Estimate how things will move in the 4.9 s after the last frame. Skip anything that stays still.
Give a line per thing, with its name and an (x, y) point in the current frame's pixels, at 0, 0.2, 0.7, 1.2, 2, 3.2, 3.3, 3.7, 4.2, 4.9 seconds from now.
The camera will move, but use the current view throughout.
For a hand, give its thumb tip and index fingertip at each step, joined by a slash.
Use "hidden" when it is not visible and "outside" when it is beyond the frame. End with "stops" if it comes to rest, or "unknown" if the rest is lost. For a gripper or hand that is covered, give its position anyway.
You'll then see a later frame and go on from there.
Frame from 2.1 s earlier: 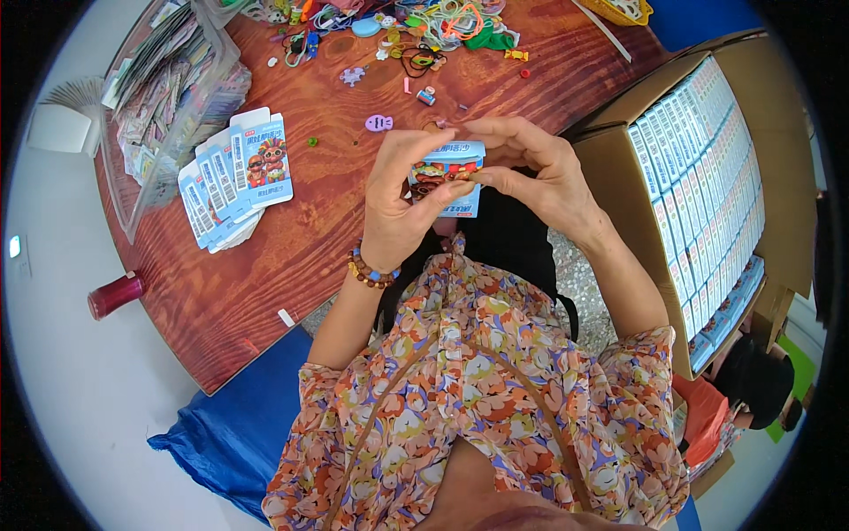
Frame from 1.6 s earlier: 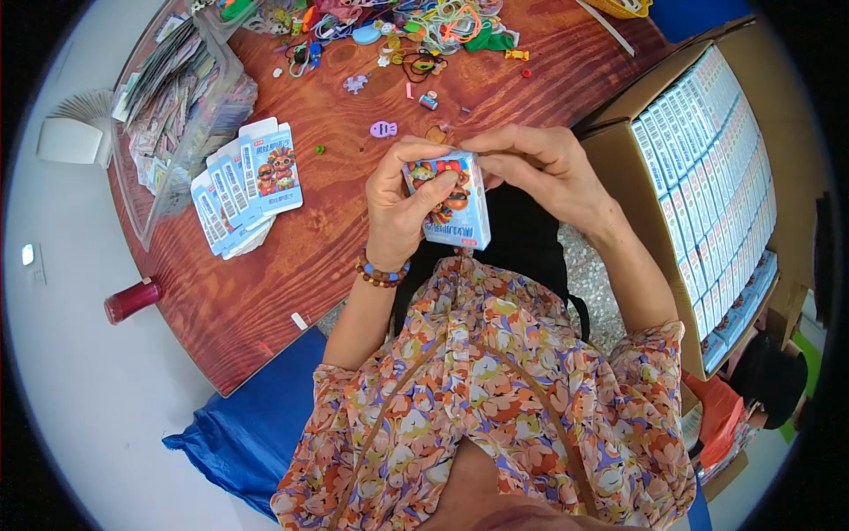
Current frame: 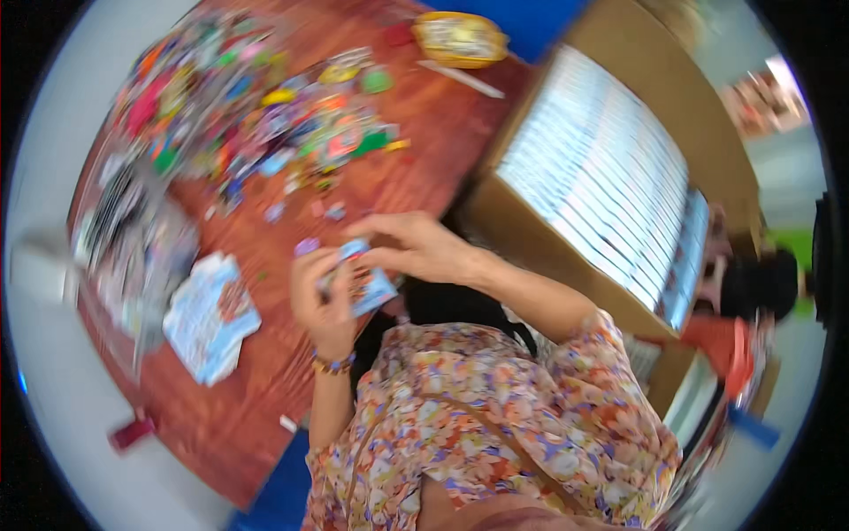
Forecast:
light blue cartoon box: (361, 279) (397, 252) (616, 218) (519, 236) (679, 313) (661, 299) hidden hidden hidden hidden
light blue cartoon box: (232, 303) (232, 303) (232, 303) (232, 303) (232, 303) (232, 303) (232, 303) (232, 303) (239, 281) (255, 265)
left hand: (345, 266)/(340, 255) (376, 251)/(373, 233) (476, 238)/(475, 203) (523, 248)/(513, 227) (497, 254)/(504, 228) (467, 277)/(472, 253) (473, 281)/(476, 257) (418, 281)/(413, 257) (250, 288)/(216, 291) (292, 286)/(225, 261)
right hand: (367, 262)/(352, 239) (416, 252)/(412, 229) (641, 213)/(631, 211) (531, 237)/(523, 217) (686, 315)/(690, 312) (655, 310)/(656, 309) (657, 318)/(658, 311) (690, 297)/(683, 283) (314, 253)/(293, 242) (258, 235)/(267, 239)

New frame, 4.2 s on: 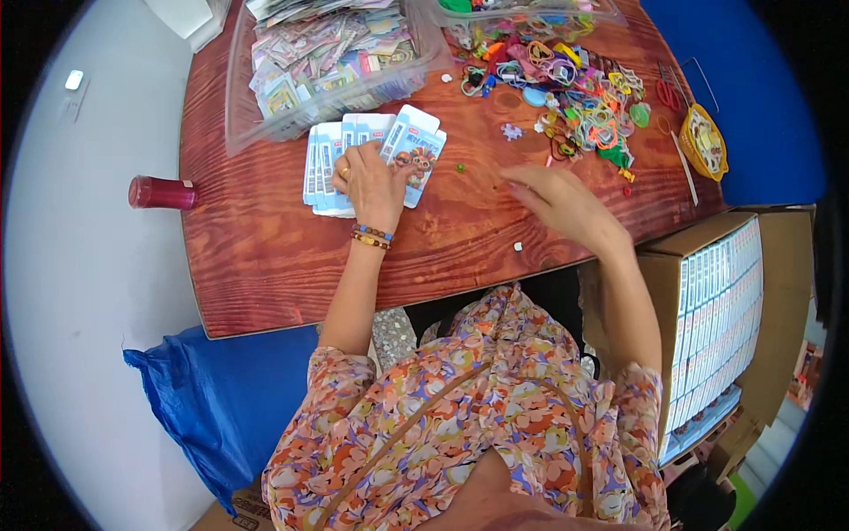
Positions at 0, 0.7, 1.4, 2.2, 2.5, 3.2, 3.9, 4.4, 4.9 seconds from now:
light blue cartoon box: (414, 157) (466, 160) (490, 155) (501, 192) (516, 198) (511, 205) (498, 213) (376, 159) (372, 187)
left hand: (409, 170)/(377, 147) (468, 200)/(433, 132) (498, 172)/(473, 151) (489, 200)/(478, 156) (506, 203)/(498, 159) (504, 209)/(487, 157) (498, 213)/(491, 175) (440, 174)/(364, 133) (415, 201)/(362, 166)
right hand: (522, 193)/(509, 169) (478, 138)/(481, 147) (505, 159)/(524, 120) (518, 168)/(513, 153) (537, 155)/(527, 155) (530, 178)/(516, 163) (518, 193)/(507, 170) (423, 126)/(417, 128) outside/(393, 1)

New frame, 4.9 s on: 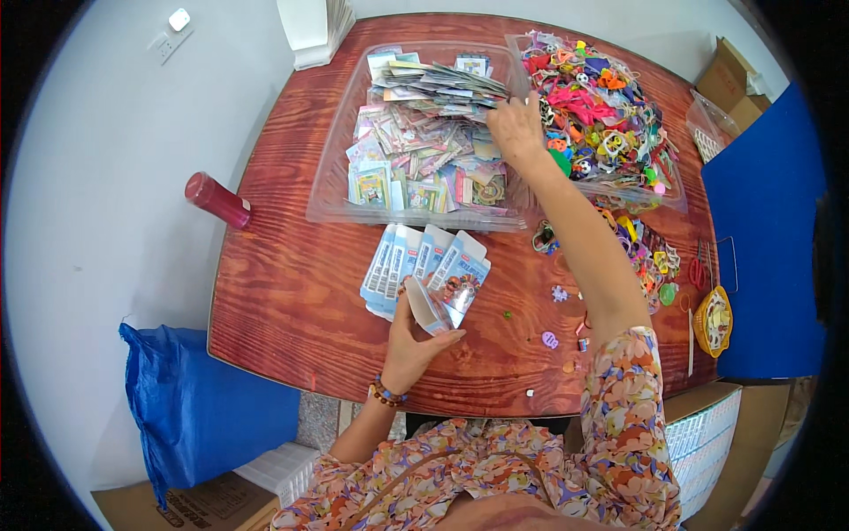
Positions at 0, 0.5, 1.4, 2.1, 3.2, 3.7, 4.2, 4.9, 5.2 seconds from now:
light blue cartoon box: (428, 308) (455, 294) (482, 282) (506, 301) (531, 298) (526, 304) (531, 302) stops
card packet with purple border: hidden (497, 162) (526, 258) (527, 300) hidden hidden hidden hidden hidden
small translucent pink trinket: hidden hidden hidden hidden (570, 301) (543, 299) hidden hidden hidden
pale pink cord: hidden hidden hidden hidden hidden hidden (619, 251) (616, 253) (608, 271)
left hand: (460, 333)/(422, 281) (483, 323)/(448, 272) (496, 303)/(466, 260) (508, 327)/(501, 273) (520, 325)/(520, 275) (521, 330)/(519, 281) (527, 327)/(525, 279) stops
right hand: (497, 119)/(498, 125) (514, 150)/(522, 155) (553, 248)/(542, 231) (533, 285)/(540, 266) (582, 299)/(580, 299) (558, 314)/(549, 301) (548, 318)/(539, 295) (633, 253)/(630, 256) (625, 267)/(617, 270)

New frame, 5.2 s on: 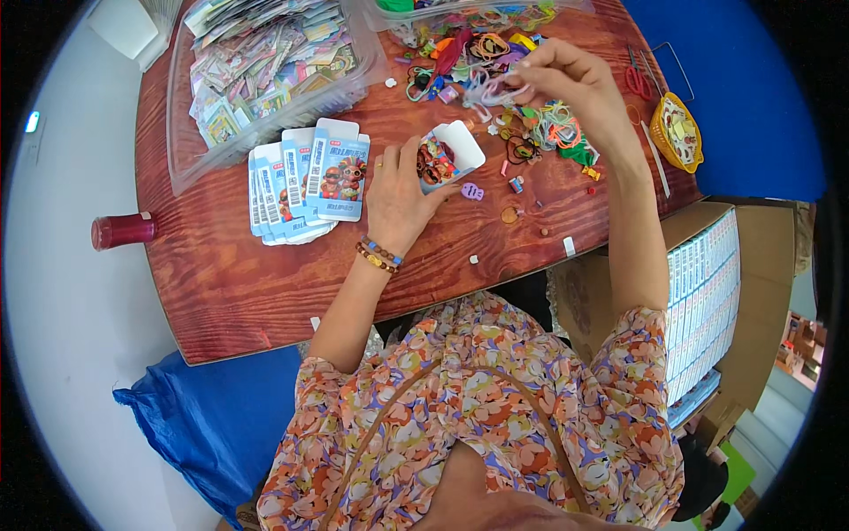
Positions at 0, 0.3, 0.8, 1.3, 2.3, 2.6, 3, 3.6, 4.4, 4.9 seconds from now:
light blue cartoon box: (444, 157) (436, 154) (455, 157) (452, 164) (500, 156) (519, 158) (541, 163) (550, 166) (530, 181) (570, 216)
pale pink cord: (500, 89) (518, 82) (533, 103) (457, 133) hidden hidden hidden hidden hidden hidden
left hand: (449, 190)/(417, 139) (442, 188)/(406, 139) (458, 191)/(426, 137) (460, 195)/(423, 140) (484, 188)/(455, 133) (492, 197)/(467, 140) (510, 202)/(489, 141) (513, 205)/(497, 144) (508, 210)/(488, 151) (517, 237)/(502, 183)
right hand: (520, 76)/(514, 84) (540, 68)/(537, 74) (542, 79)/(536, 88) (472, 114)/(474, 115) (592, 108)/(572, 99) (679, 142)/(682, 138) (688, 147)/(687, 142) (691, 138)/(693, 141) (524, 194)/(517, 186) (567, 203)/(562, 201)

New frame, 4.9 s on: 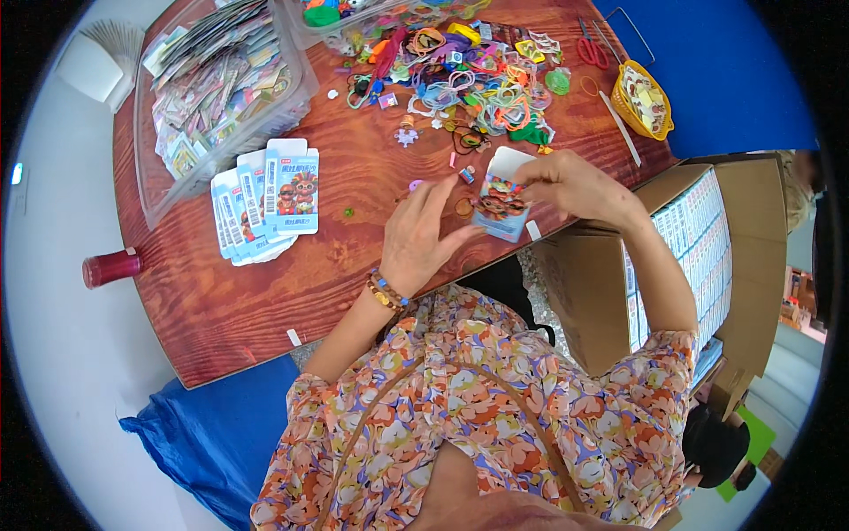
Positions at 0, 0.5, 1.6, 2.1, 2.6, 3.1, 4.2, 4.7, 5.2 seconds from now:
light blue cartoon box: (503, 199) (479, 193) stops
light blue cartoon box: (293, 189) (303, 178) (328, 174) (361, 185) (373, 207) (392, 225) (405, 235) (407, 234) (398, 185)
left hand: (475, 227)/(452, 175) (330, 203)/(273, 178) (352, 203)/(299, 170) (373, 193)/(347, 171) (376, 217)/(338, 161) (388, 234)/(367, 188) (402, 235)/(377, 182) (400, 236)/(389, 186) (410, 214)/(339, 162)
right hand: (524, 186)/(519, 185) (498, 144)/(492, 139) (350, 140)/(349, 128) (381, 164)/(373, 140) (396, 175)/(391, 167) (408, 179)/(400, 174) (418, 202)/(394, 182) (421, 206)/(403, 185) (405, 175)/(383, 174)

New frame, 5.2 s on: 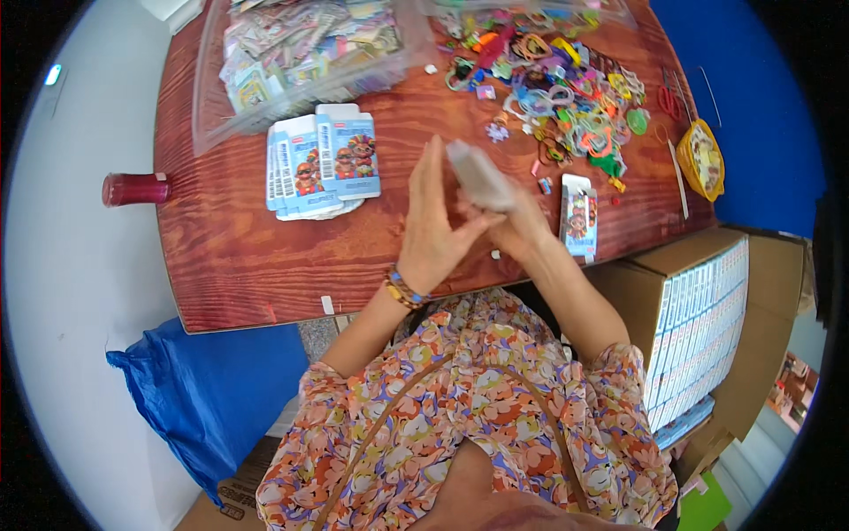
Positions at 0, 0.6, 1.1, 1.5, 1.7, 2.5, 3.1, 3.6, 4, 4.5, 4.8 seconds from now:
light blue cartoon box: (480, 178) (407, 168) (398, 159) (415, 151) (427, 152) (433, 160) (443, 154) (447, 159) (449, 157) (453, 161) (461, 162)
yellow cartoon card packet: hidden hidden (370, 19) (448, 112) (463, 116) (482, 110) (454, 143) (450, 148) (452, 148) (458, 151) (469, 154)
purple oval trinket: (500, 187) (500, 187) (500, 187) (500, 187) (500, 187) (500, 187) (500, 187) (498, 183) (499, 186) (500, 186) (491, 147)
left hand: (489, 209)/(434, 139) (421, 203)/(375, 156) (416, 191)/(367, 149) (432, 178)/(386, 130) (443, 180)/(399, 129) (441, 193)/(399, 146) (445, 189)/(411, 138) (455, 190)/(416, 138) (452, 188)/(420, 141) (453, 192)/(422, 141) (458, 195)/(434, 139)
right hand: (489, 170)/(466, 163) (376, 29)/(374, 21) (396, 15)/(398, 14) (486, 110)/(489, 89) (504, 119)/(510, 98) (519, 98)/(516, 99) (486, 146)/(491, 136) (498, 188)/(503, 177) (498, 187)/(508, 175) (501, 181)/(510, 172) (494, 144)/(490, 134)

